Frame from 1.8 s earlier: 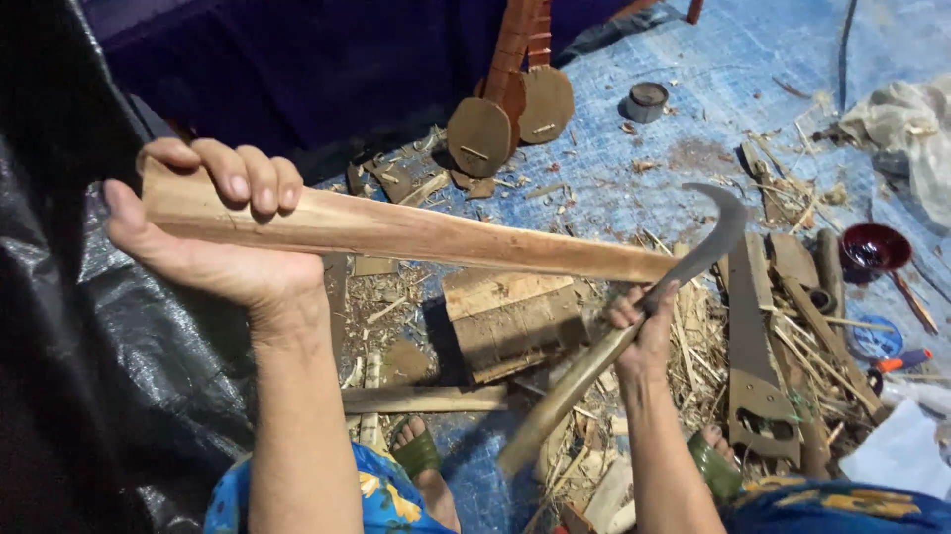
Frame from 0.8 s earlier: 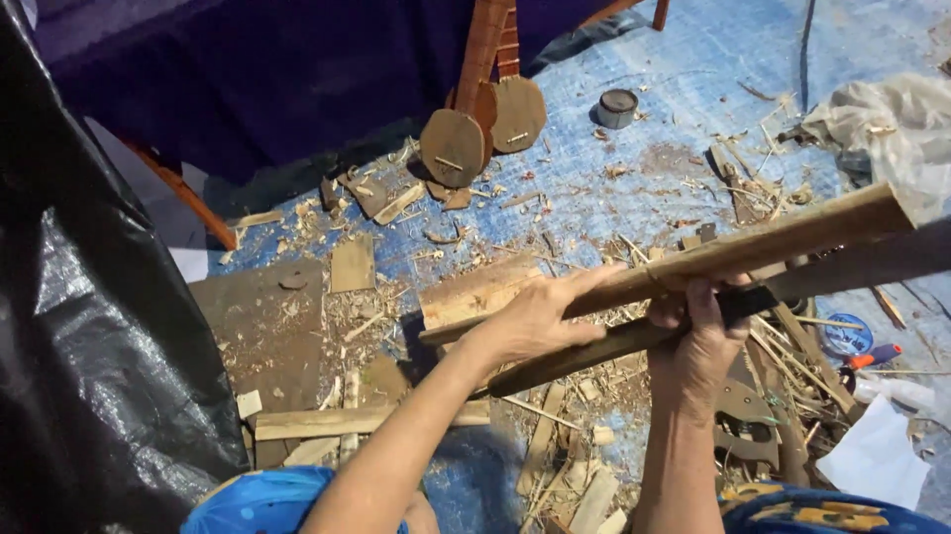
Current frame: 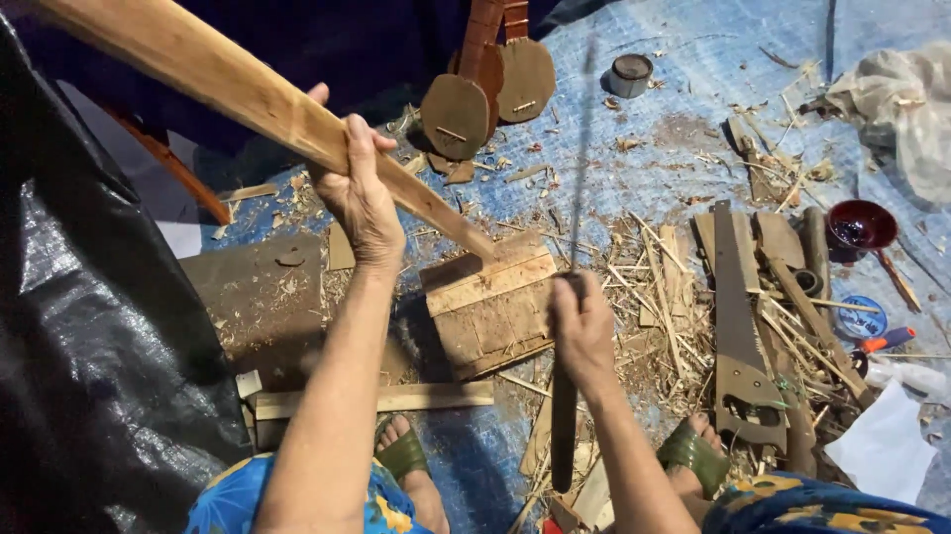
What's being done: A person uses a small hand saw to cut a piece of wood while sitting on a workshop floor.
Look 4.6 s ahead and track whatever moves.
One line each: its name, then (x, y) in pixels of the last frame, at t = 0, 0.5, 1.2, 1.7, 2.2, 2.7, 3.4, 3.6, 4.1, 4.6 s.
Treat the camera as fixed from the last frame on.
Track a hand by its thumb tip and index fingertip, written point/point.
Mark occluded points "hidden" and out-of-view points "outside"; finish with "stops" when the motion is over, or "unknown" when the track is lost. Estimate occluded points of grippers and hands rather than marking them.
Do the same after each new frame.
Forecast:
long tapered wooden stick: (305, 128) (287, 152) (277, 170) (289, 164) (305, 153) (295, 163) (282, 154) (285, 157) (296, 170) (323, 164)
long-handled curved machete: (572, 289) (487, 320) (463, 333) (489, 335) (481, 322) (519, 351) (513, 269) (513, 263) (525, 278) (482, 305)
left hand: (356, 125)/(324, 90) (199, 92)/(155, 39) (130, 78)/(211, 120) (141, 64)/(221, 115) (170, 52)/(230, 97) (169, 59)/(215, 86) (329, 129)/(331, 114) (348, 135)/(348, 136) (373, 153)/(354, 126) (258, 82)/(311, 125)
right hand: (558, 284)/(550, 287) (481, 320)/(481, 331) (457, 333)/(458, 338) (484, 346)/(485, 333) (476, 330)/(478, 331) (513, 357)/(509, 362) (480, 264)/(483, 245) (486, 262)/(482, 257) (507, 268)/(504, 274) (477, 299)/(481, 311)

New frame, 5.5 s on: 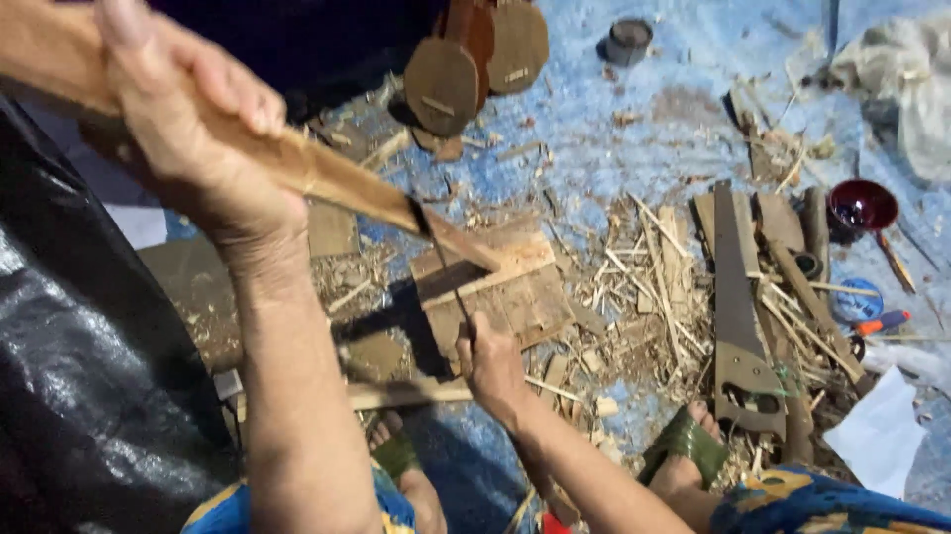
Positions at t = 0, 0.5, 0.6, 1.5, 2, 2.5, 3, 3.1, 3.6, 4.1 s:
long tapered wooden stick: (297, 163) (292, 179) (303, 165) (273, 191) (299, 162) (310, 118) (349, 134) (337, 150) (262, 183) (268, 204)
long-handled curved machete: (471, 329) (474, 339) (481, 321) (506, 343) (528, 264) (501, 284) (525, 307) (519, 302) (490, 318) (499, 330)
left hand: (134, 56)/(216, 88) (109, 73)/(200, 118) (121, 60)/(209, 103) (92, 86)/(174, 123) (167, 54)/(185, 59) outside/(259, 51) (313, 51)/(330, 73) (297, 71)/(301, 83) (154, 99)/(168, 90) (168, 129)/(193, 133)
right hand: (466, 334)/(466, 336) (465, 350)/(468, 337) (476, 330)/(481, 318) (491, 343)/(492, 351) (521, 267)/(522, 256) (496, 280)/(497, 299) (528, 317)/(532, 328) (527, 308)/(524, 324) (489, 325)/(492, 339) (492, 338)/(493, 349)

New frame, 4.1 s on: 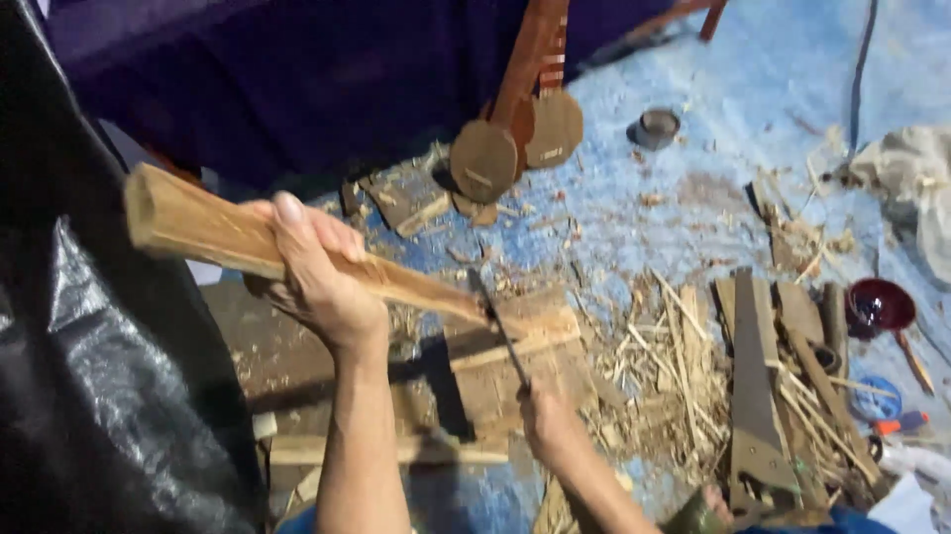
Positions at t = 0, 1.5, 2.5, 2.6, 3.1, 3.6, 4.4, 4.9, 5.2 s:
long tapered wooden stick: (349, 270) (355, 281) (359, 259) (362, 249) (335, 246) (342, 254) (377, 256) (361, 267) (361, 269)
long-handled curved machete: (528, 386) (520, 395) (553, 372) (541, 377) (503, 395) (504, 379) (519, 386) (520, 378) (545, 375)
left hand: (280, 207)/(297, 208) (289, 217)/(297, 216) (262, 175)/(323, 214) (289, 169)/(287, 181) (229, 163)/(269, 195) (249, 180)/(277, 190) (316, 182)/(316, 165) (265, 193)/(298, 217) (278, 203)/(313, 229)
right hand: (521, 394)/(520, 405) (512, 399)/(510, 420) (543, 384)/(534, 379) (539, 385)/(537, 393) (511, 406)/(509, 422) (513, 388)/(511, 404) (520, 390)/(520, 401) (521, 398)/(520, 395) (535, 368)/(538, 406)

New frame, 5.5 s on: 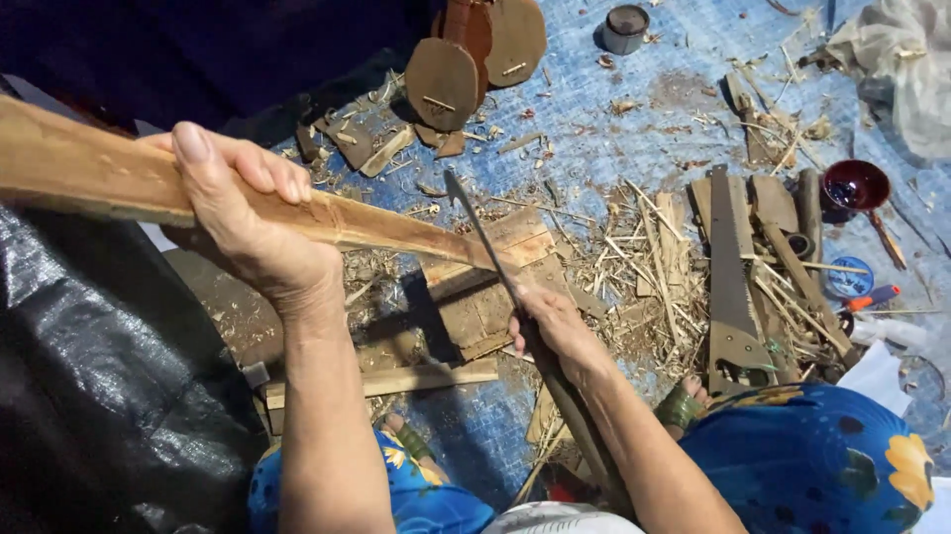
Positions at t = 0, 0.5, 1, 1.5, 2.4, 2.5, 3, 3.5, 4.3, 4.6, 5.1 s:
long tapered wooden stick: (309, 217) (291, 277) (293, 277) (296, 279) (311, 266) (312, 266) (311, 265) (302, 269) (304, 264) (300, 270) (297, 271)
long-handled curved machete: (525, 317) (504, 338) (499, 341) (509, 339) (514, 338) (515, 331) (529, 320) (540, 341) (508, 345) (558, 339) (507, 351)
left hand: (185, 144)/(236, 169) (179, 241)/(197, 236) (152, 249)/(182, 240) (146, 257)/(205, 266) (176, 235)/(226, 247) (184, 232)/(234, 242) (210, 227)/(256, 243) (146, 229)/(209, 243) (141, 233)/(195, 229) (150, 222)/(205, 234) (133, 230)/(203, 248)
right hand: (522, 286)/(503, 269) (475, 290)/(469, 259) (472, 296)/(465, 259) (480, 291)/(465, 260) (482, 284)/(472, 252) (486, 278)/(476, 248) (505, 272)/(495, 241) (518, 283)/(509, 255) (480, 295)/(465, 265) (536, 287)/(528, 264) (480, 298)/(466, 270)

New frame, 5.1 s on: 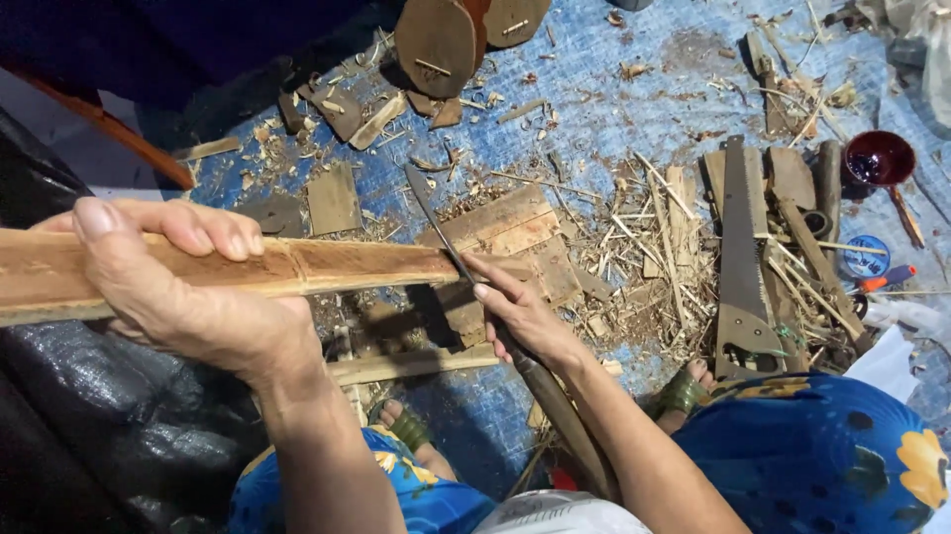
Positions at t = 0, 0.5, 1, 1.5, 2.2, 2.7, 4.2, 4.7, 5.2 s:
long tapered wooden stick: (279, 267) (290, 265) (277, 266) (267, 263) (256, 255) (275, 166) (248, 207) (244, 193) (245, 210)
long-handled curved machete: (507, 338) (520, 341) (521, 327) (507, 335) (560, 304) (479, 307) (491, 305) (475, 304) (458, 336)
left hand: (81, 226)/(171, 241) (118, 214)/(131, 199) (149, 215)/(206, 228) (143, 212)/(208, 237) (84, 208)/(68, 174) (123, 64)/(140, 49) (33, 134)/(142, 173) (25, 115)/(149, 155) (45, 129)/(149, 176)
right hand: (479, 284)/(465, 253) (492, 283)/(480, 246) (499, 279)/(487, 252) (486, 290)/(473, 261) (544, 259)/(536, 232) (477, 306)/(484, 329) (490, 319)/(485, 302) (477, 313)/(469, 313) (464, 339)/(471, 347)

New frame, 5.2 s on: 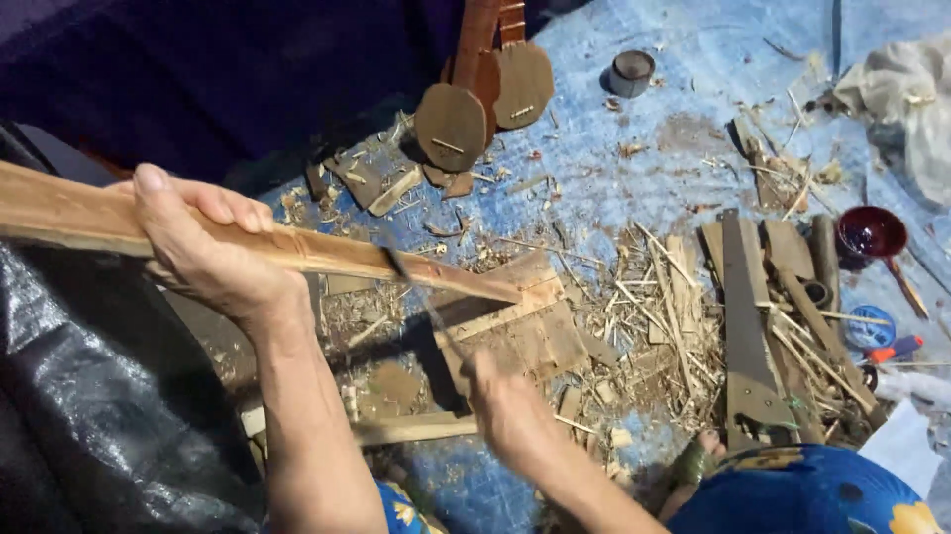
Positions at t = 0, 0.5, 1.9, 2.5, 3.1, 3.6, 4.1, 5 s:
long tapered wooden stick: (282, 246) (289, 234) (314, 193) (326, 209) (315, 211) (314, 213) (309, 220) (305, 220)
long-handled curved machete: (468, 371) (490, 340) (493, 337) (492, 353) (495, 347) (508, 340) (508, 345) (552, 308)
left hand: (139, 182)/(208, 219) (123, 175)/(197, 205) (184, 106)/(245, 148) (196, 111)/(229, 124) (157, 118)/(224, 166) (148, 130)/(229, 170) (139, 147)/(206, 177) (161, 157)/(223, 180)
right hand: (474, 374)/(480, 382) (492, 358)/(486, 342) (497, 349)/(500, 359) (498, 375)/(490, 356) (498, 365)/(490, 352) (508, 359)/(499, 345) (508, 360)/(500, 342) (541, 310)/(532, 309)

